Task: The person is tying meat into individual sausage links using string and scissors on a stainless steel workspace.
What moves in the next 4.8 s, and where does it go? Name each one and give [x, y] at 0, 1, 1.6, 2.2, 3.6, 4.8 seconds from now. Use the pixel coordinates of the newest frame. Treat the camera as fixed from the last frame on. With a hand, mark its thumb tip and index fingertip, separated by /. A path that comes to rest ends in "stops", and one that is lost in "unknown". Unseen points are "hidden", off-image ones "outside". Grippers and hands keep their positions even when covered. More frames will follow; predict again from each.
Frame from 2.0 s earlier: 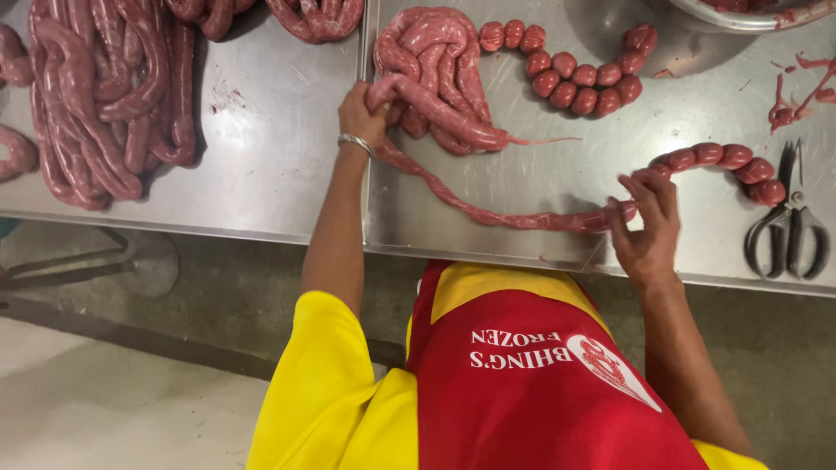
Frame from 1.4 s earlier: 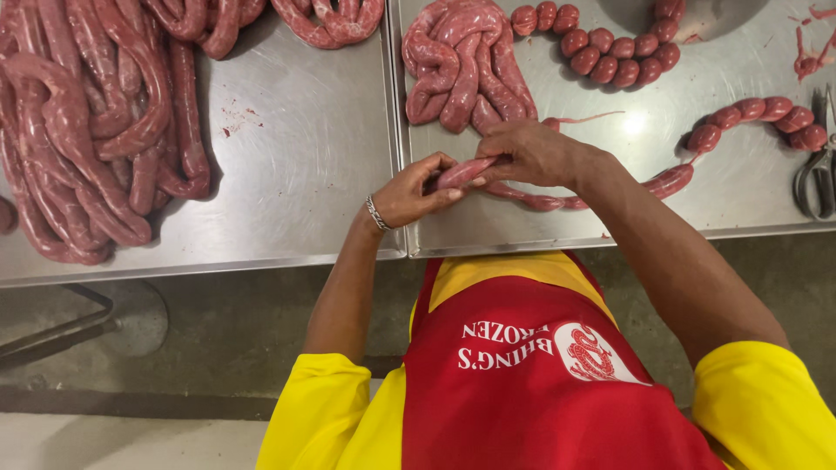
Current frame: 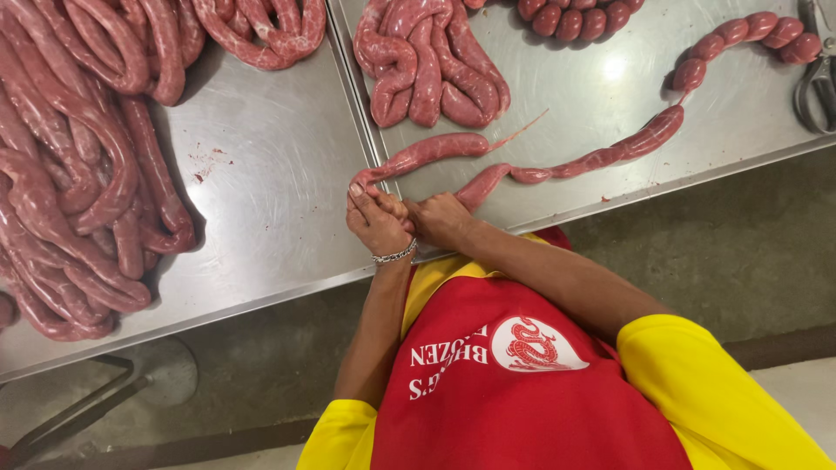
long raw sausage strand: [477, 189] [446, 191] [551, 175] [600, 198] [607, 174] [570, 174]
thin white string: hidden hidden [641, 218] [817, 227] [673, 161] hidden
left hand: [353, 188]/[375, 196] [292, 153]/[316, 161] [598, 192]/[587, 146] [608, 217]/[575, 208] [638, 141]/[629, 168] [598, 152]/[591, 171]
right hand: [406, 225]/[412, 210] [460, 186]/[464, 180] [633, 228]/[626, 223] outside [705, 186]/[703, 153] [661, 109]/[670, 90]

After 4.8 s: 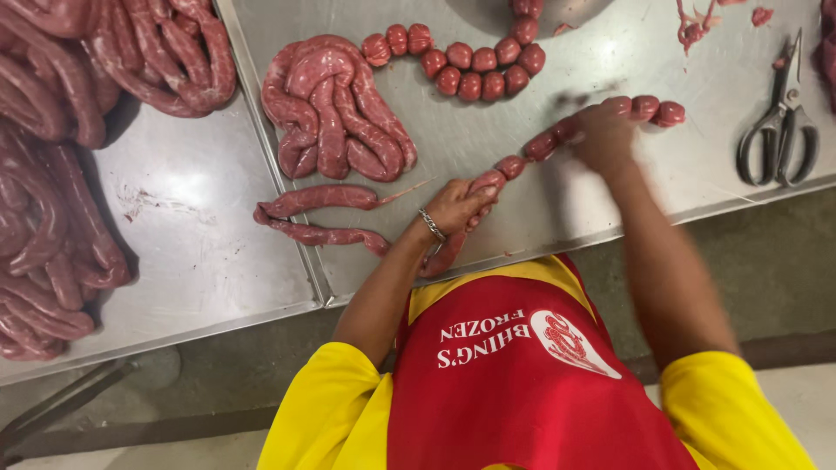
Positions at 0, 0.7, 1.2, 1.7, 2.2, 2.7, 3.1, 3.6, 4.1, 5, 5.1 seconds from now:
long raw sausage strand: [470, 209] [473, 213] [473, 217] [462, 206] [456, 211] [453, 205] [447, 195] [471, 200] [467, 198] [465, 191] [467, 191]
thin white string: hidden [737, 296] [629, 258] [524, 221] [610, 267] [792, 164] [691, 179] [571, 197] [460, 213] [612, 271] [670, 276]
left hand: [493, 190]/[492, 205] [494, 179]/[496, 195] [482, 220]/[489, 180] [482, 189]/[482, 212] [463, 178]/[471, 194] [469, 193]/[477, 196] [462, 181]/[465, 206] [486, 205]/[483, 213] [482, 205]/[481, 203] [472, 184]/[475, 211] [473, 183]/[477, 209]
right hand: [571, 140]/[579, 120] [635, 338]/[630, 332] [775, 182]/[785, 164] [568, 246]/[558, 235] [646, 312]/[637, 314] [645, 122]/[686, 82] [536, 246]/[525, 191] [507, 193]/[508, 177] [472, 234]/[472, 227] [692, 285]/[688, 274] [702, 288]/[695, 278]

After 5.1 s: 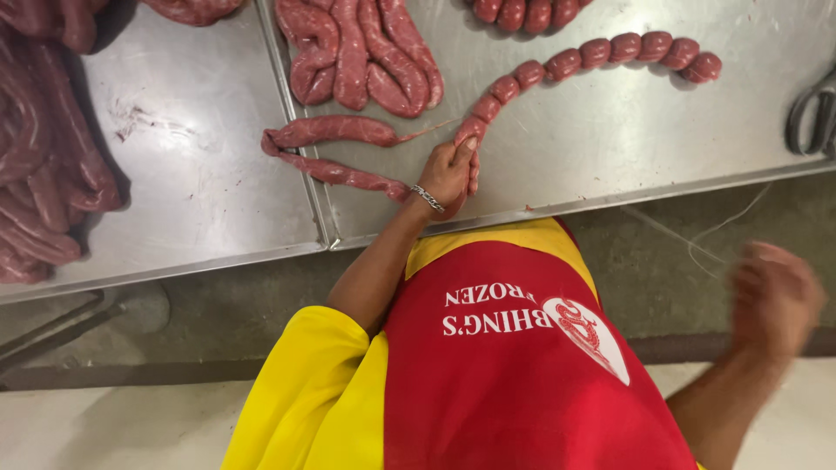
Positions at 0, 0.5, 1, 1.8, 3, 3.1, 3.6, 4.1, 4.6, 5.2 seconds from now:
long raw sausage strand: [466, 146] [462, 165] [452, 167] [456, 175] [449, 152] [448, 154] [455, 158] [435, 165] [433, 154] [430, 167]
thin white string: [673, 235] hidden hidden [560, 229] [706, 185] [638, 190] [608, 231] [748, 111] [737, 159] [507, 194]
left hand: [473, 137]/[476, 167] [470, 162]/[476, 175] [470, 157]/[470, 176] [454, 156]/[464, 174] [458, 151]/[464, 172] [456, 156]/[462, 170] [448, 158]/[462, 169] [445, 168]/[450, 181] [442, 154]/[448, 177] [428, 165]/[428, 175]
right hand: [700, 249]/[693, 240] [712, 128]/[745, 79] [483, 220]/[449, 176] [624, 270]/[626, 280] [714, 211]/[702, 196] [704, 224]/[695, 214] [695, 270]/[690, 275] [532, 106]/[537, 66] [694, 221]/[681, 211] [695, 272]/[690, 275]

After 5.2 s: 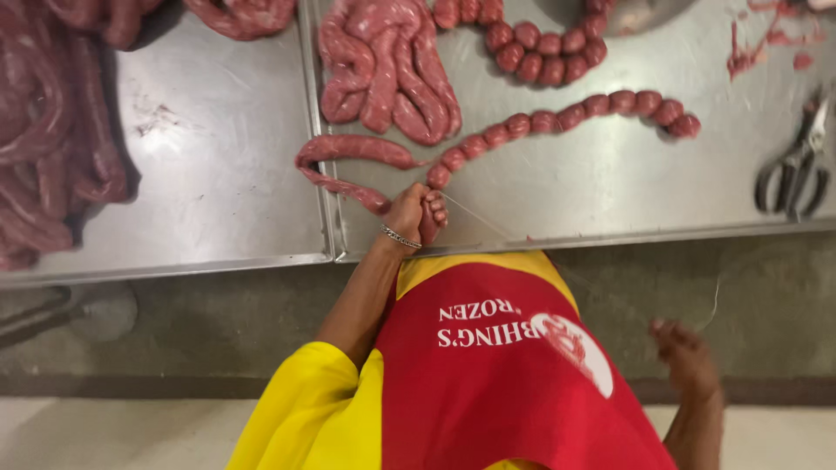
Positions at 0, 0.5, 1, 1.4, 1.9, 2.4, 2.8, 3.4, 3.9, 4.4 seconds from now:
long raw sausage strand: [431, 193] [433, 186] [427, 182] [429, 182] [451, 193] [441, 178] [436, 159] [449, 180] [452, 181] [435, 175]
black-handled scissors: [799, 167] [799, 167] [799, 167] [799, 167] [799, 167] [799, 167] [799, 167] [799, 167] [830, 171] [702, 208]
thin white string: [496, 230] [478, 210] [454, 184] [578, 251] [495, 212] [544, 225] [611, 243] [579, 267] [499, 229] [479, 231]
left hand: [428, 191]/[427, 201] [434, 190]/[438, 202] [426, 182]/[430, 194] [426, 181]/[429, 189] [452, 206]/[454, 222] [436, 183]/[455, 209] [444, 165]/[456, 173] [449, 197]/[455, 193] [459, 193]/[469, 191] [434, 193]/[445, 195]
right hand: [655, 326]/[650, 329] [619, 119]/[646, 85] [640, 232]/[629, 232] [675, 304]/[668, 299] [728, 178]/[756, 148] [494, 183]/[484, 108] [672, 275]/[664, 271] [661, 309]/[681, 334] [787, 205]/[815, 196] [694, 241]/[685, 215]

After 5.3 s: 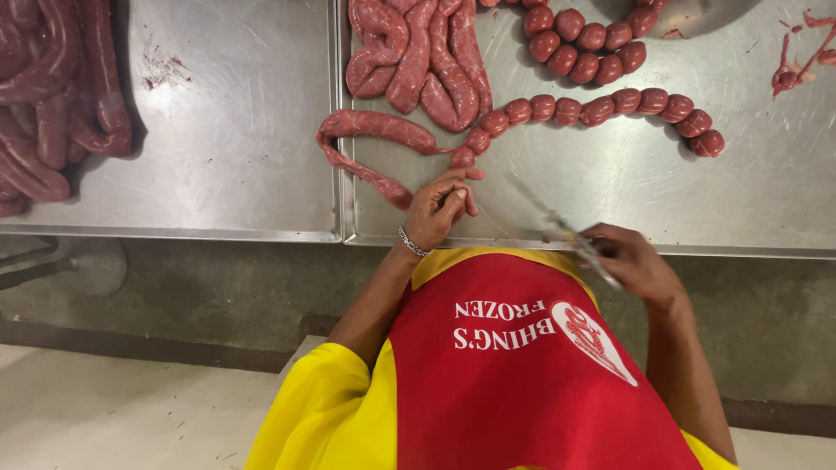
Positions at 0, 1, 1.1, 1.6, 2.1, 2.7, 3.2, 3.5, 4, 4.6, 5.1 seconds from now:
long raw sausage strand: [385, 185] [350, 172] [341, 164] [339, 159] [337, 157] [365, 160] [352, 163] [359, 166] stops
chain of tied sausage links: [594, 112] [583, 137] [590, 135] outside hidden hidden hidden hidden hidden hidden hidden
black-handled scissors: [564, 232] [772, 204] stops
thin white string: [496, 219] [501, 244] [501, 245] [498, 240] [497, 242] [595, 215] [600, 262] [534, 234] [512, 199] [530, 236] [517, 202]
left hand: [462, 194]/[467, 208] [487, 210]/[488, 215] [484, 207]/[486, 212] [478, 201]/[483, 205] [472, 199]/[478, 203] [484, 190]/[497, 194] [495, 191]/[500, 203] [533, 217]/[538, 206] [511, 211]/[514, 180] [511, 200]/[516, 202] [513, 217]/[518, 194]
right hand: [585, 261]/[578, 247] [566, 155]/[564, 115] [570, 168]/[564, 122] outside outside [765, 255]/[755, 258] [660, 276]/[647, 271] [537, 259]/[536, 257] [518, 195]/[519, 194] [548, 253]/[549, 250] [520, 211]/[519, 204]

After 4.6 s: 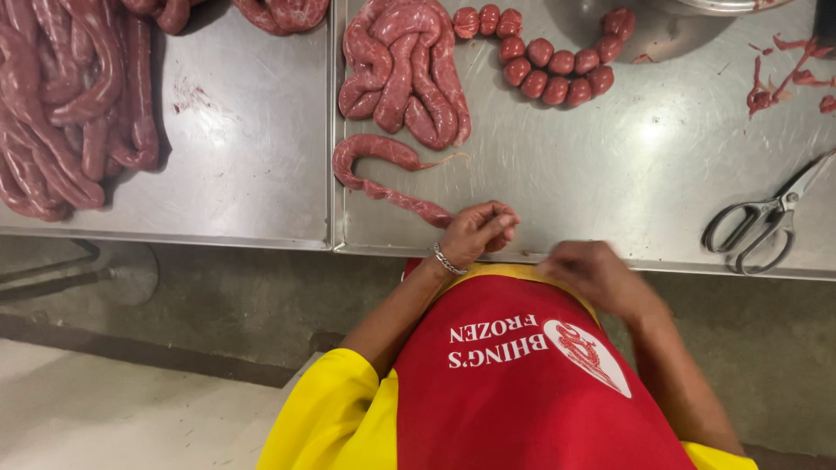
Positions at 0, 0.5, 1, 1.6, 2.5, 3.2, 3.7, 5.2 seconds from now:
long raw sausage strand: [366, 185] [365, 189] [365, 187] [367, 187] [482, 219] [518, 204] [519, 214] [483, 209]
thin white string: [529, 255] [515, 222] [549, 228] [618, 239] hidden hidden hidden hidden
left hand: [510, 220]/[515, 222] [513, 237]/[518, 215] [500, 222]/[507, 224] [503, 212]/[512, 185] [457, 234]/[450, 207] [432, 190]/[424, 155] [442, 169]/[450, 183] [359, 142]/[370, 148]
right hand: [547, 271]/[548, 269] [518, 230]/[518, 223] [580, 224]/[578, 218] [682, 229]/[679, 233] [591, 214]/[594, 183] [462, 171]/[462, 167] [463, 159]/[463, 148] [484, 207]/[488, 207]

